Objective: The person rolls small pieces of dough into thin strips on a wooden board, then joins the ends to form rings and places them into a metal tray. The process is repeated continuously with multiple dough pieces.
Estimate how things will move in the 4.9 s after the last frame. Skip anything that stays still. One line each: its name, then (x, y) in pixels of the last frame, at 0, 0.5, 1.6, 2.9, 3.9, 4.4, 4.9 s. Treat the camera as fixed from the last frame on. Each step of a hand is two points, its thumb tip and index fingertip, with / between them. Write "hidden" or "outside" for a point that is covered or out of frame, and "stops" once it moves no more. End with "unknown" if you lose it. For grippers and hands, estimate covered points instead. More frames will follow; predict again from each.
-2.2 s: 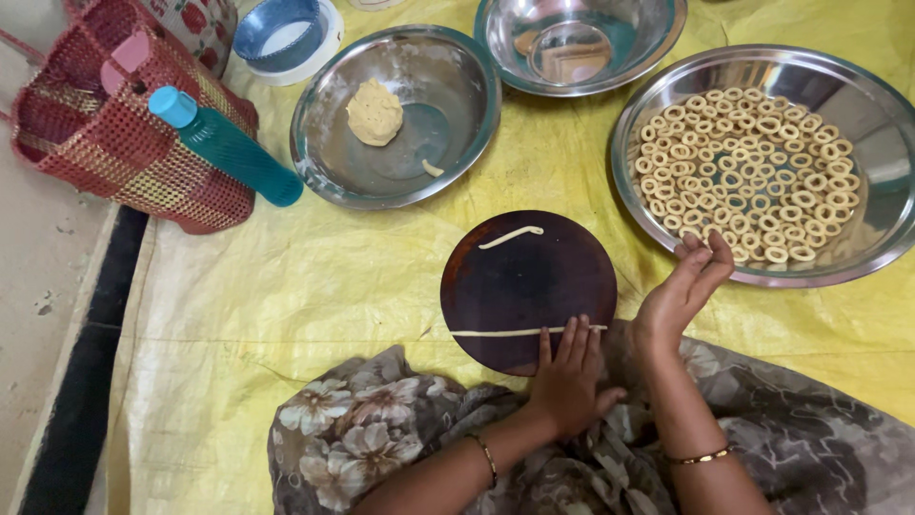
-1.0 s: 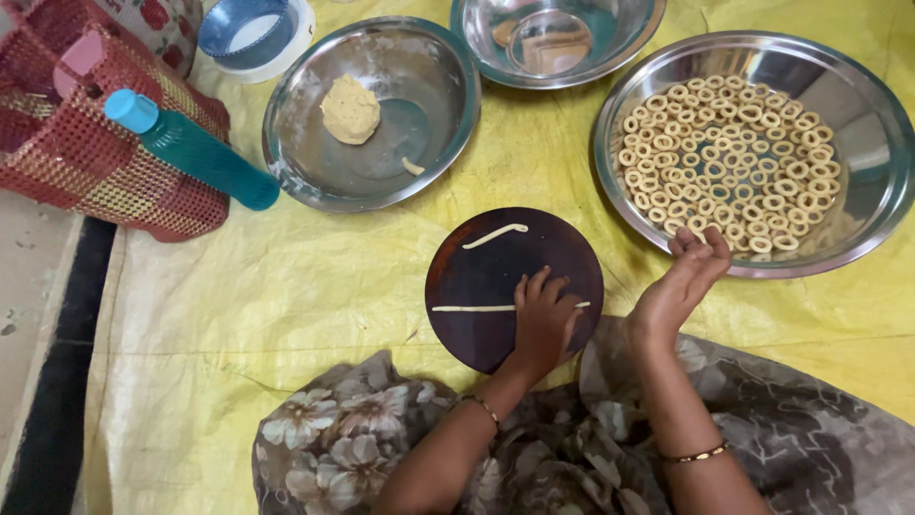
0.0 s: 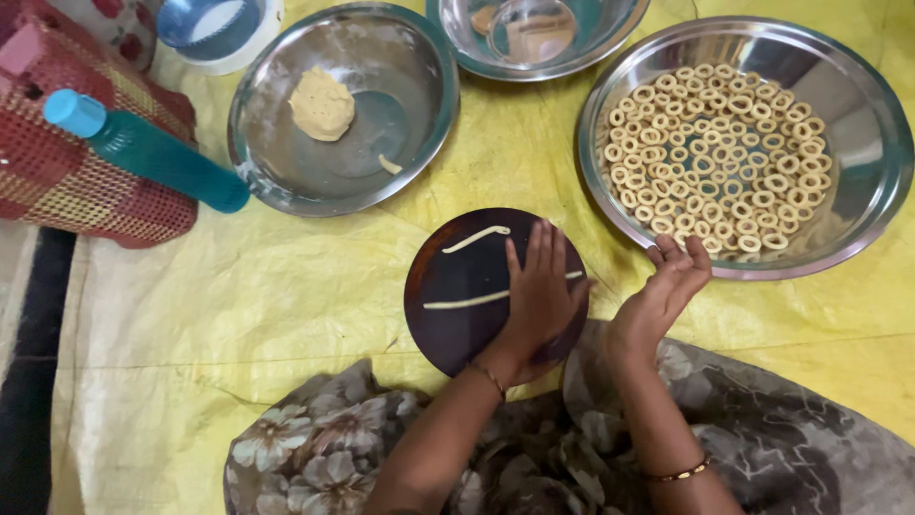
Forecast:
long dough strip: (505, 295) (506, 298) (501, 314) (513, 335) (510, 332) (502, 288) (509, 322)
left hand: (592, 283)/(555, 231) (594, 324)/(574, 261) (624, 316)/(601, 253) (579, 352)/(540, 288) (564, 359)/(528, 290) (541, 259)/(509, 203) (547, 358)/(530, 288)
right hand: (686, 260)/(690, 239) (684, 256)/(686, 236) (711, 257)/(711, 233) (678, 253)/(679, 235) (662, 256)/(666, 237) (655, 258)/(660, 238) (648, 258)/(653, 238)

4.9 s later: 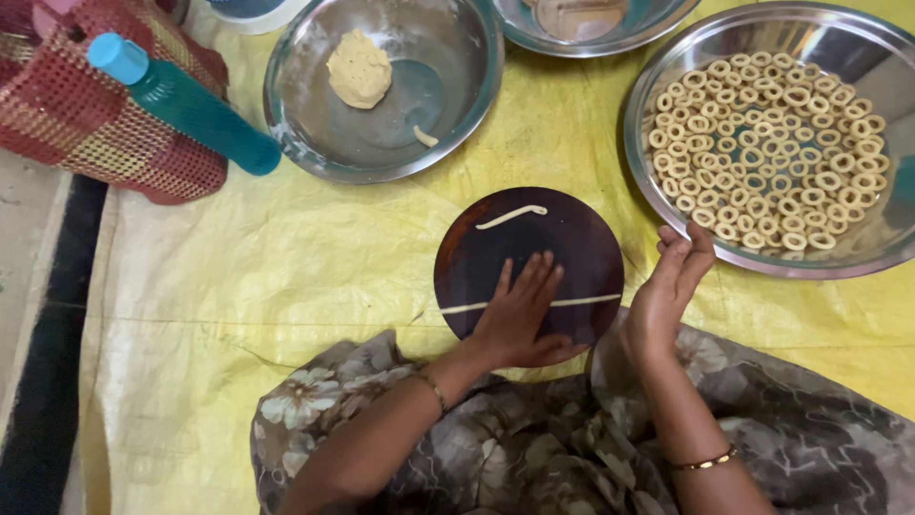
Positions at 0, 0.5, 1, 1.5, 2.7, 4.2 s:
long dough strip: (530, 303) (527, 271) (535, 295) (533, 289) (530, 262) (538, 285)
left hand: (567, 341)/(554, 269) (539, 246)/(506, 194) (550, 307)/(530, 241) (500, 264)/(468, 215) (481, 228)/(450, 180) (505, 339)/(463, 289)

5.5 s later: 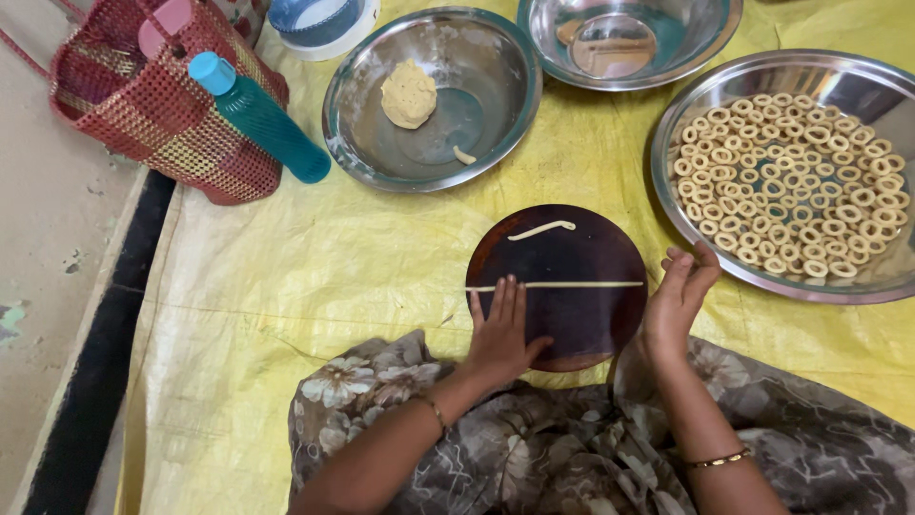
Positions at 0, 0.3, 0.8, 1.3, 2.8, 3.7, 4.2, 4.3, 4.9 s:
left hand: (550, 338)/(517, 282) (556, 365)/(524, 307) (561, 309)/(530, 261) (595, 325)/(558, 274) (595, 357)/(553, 301) (262, 448)/(179, 450) (490, 470)/(463, 408) (538, 479)/(523, 422) (555, 459)/(530, 445)
right hand: (688, 256)/(699, 242) (721, 250)/(730, 237) (764, 251)/(769, 238) (752, 255)/(755, 242) (694, 260)/(706, 252) (620, 364)/(629, 351) (573, 444)/(582, 438) (567, 438)/(581, 435) (552, 443)/(571, 445)

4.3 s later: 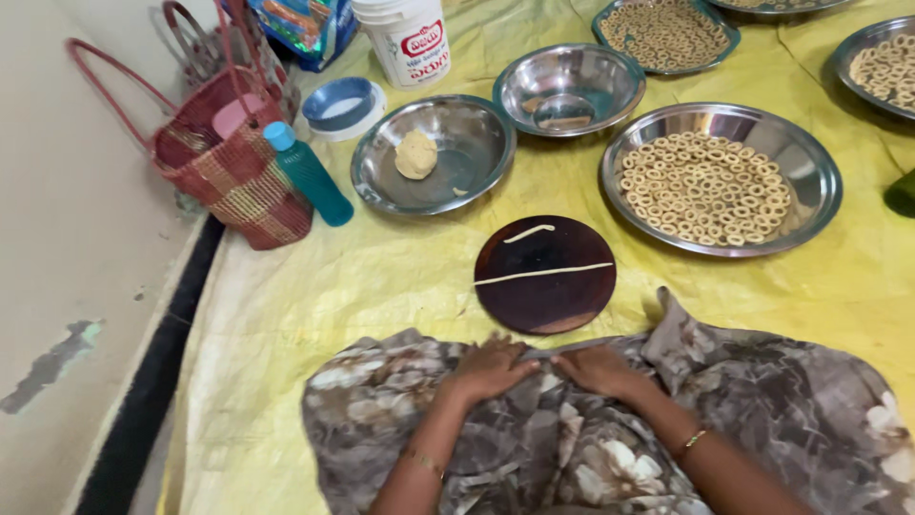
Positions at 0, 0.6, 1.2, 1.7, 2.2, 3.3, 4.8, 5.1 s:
long dough strip: (543, 272) (543, 272) (543, 272) (534, 261) (523, 276) (518, 270) (510, 257) (510, 261)
left hand: (536, 366)/(520, 344) (548, 364)/(528, 376) (536, 351)/(524, 337) (531, 248)/(525, 241) (546, 255)/(542, 241) (536, 231)/(532, 237) (538, 232)/(541, 235) (540, 239)/(543, 242)
right hand: (556, 362)/(568, 369) (545, 373)/(561, 382) (534, 371)/(548, 383) (582, 247)/(583, 241) (578, 243)/(576, 230) (565, 239)/(560, 232) (549, 230)/(558, 213) (554, 231)/(552, 224)

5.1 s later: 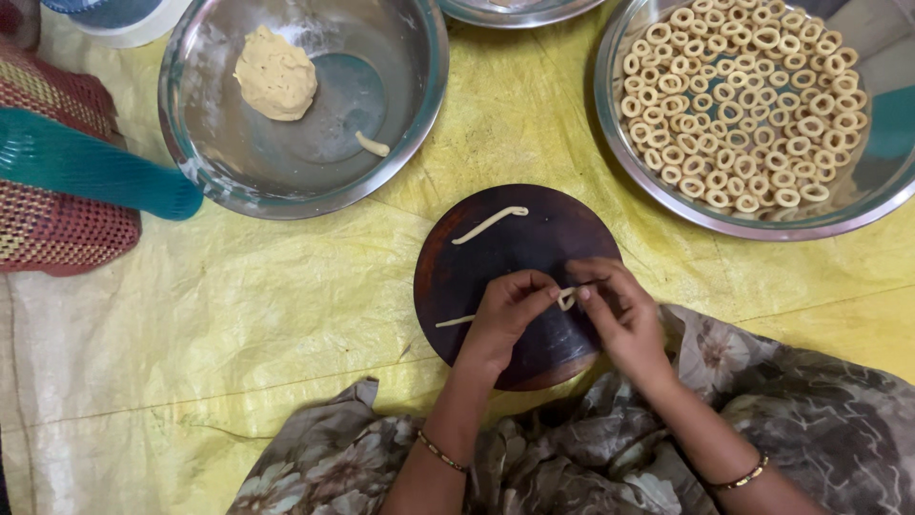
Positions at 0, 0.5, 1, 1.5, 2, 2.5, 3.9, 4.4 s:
small dough ring: (566, 299) (568, 302) (570, 308) (575, 291) (574, 297) (567, 288) (554, 273) (552, 276)
left hand: (553, 290)/(557, 290) (560, 296)/(565, 294) (552, 293)/(551, 294) (551, 278)/(546, 264) (567, 293)/(567, 281) (557, 283)/(558, 286) (546, 280)/(549, 280) (540, 277)/(553, 275)
right hand: (580, 292)/(574, 271) (572, 304)/(562, 287) (574, 306)/(565, 297) (584, 290)/(585, 265) (583, 291)/(578, 265) (586, 283)/(581, 264) (594, 280)/(590, 263) (587, 282)/(582, 269)

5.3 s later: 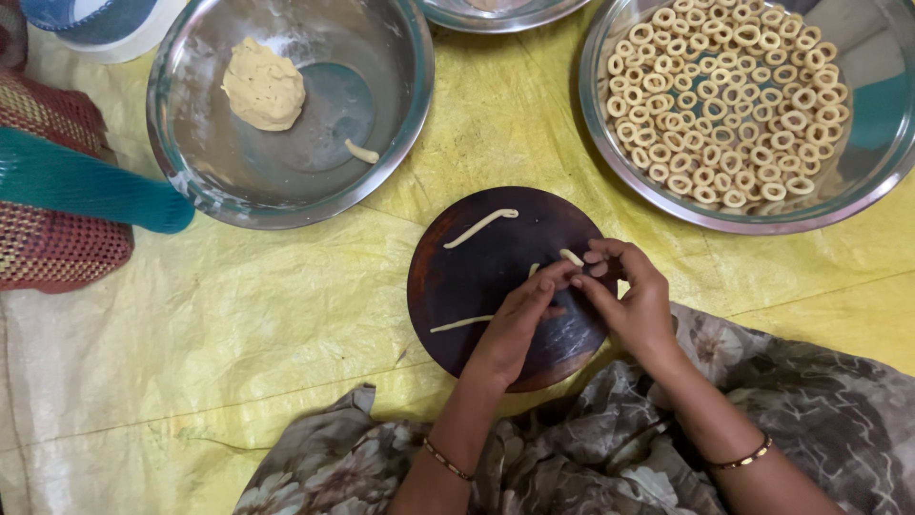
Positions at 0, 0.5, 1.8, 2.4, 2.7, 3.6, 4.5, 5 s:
small dough ring: (570, 257) (578, 268) (553, 283) (575, 307) (594, 291) (719, 220) (703, 226) (700, 223)
round steel tray of dough rings: (755, 89) (755, 89) (773, 92) (750, 120) stops
left hand: (546, 278)/(571, 262) (577, 301)/(581, 281) (546, 286)/(546, 272) (572, 314)/(574, 300) (576, 319)/(573, 293) (611, 366)/(620, 356) (614, 364)/(620, 357) (591, 363)/(596, 354)
right hand: (578, 279)/(593, 243) (589, 275)/(585, 264) (697, 219)/(702, 213) (586, 306)/(579, 298) (605, 285)/(599, 280) (728, 217)/(726, 214) (710, 224)/(711, 220) (717, 222)/(711, 210)

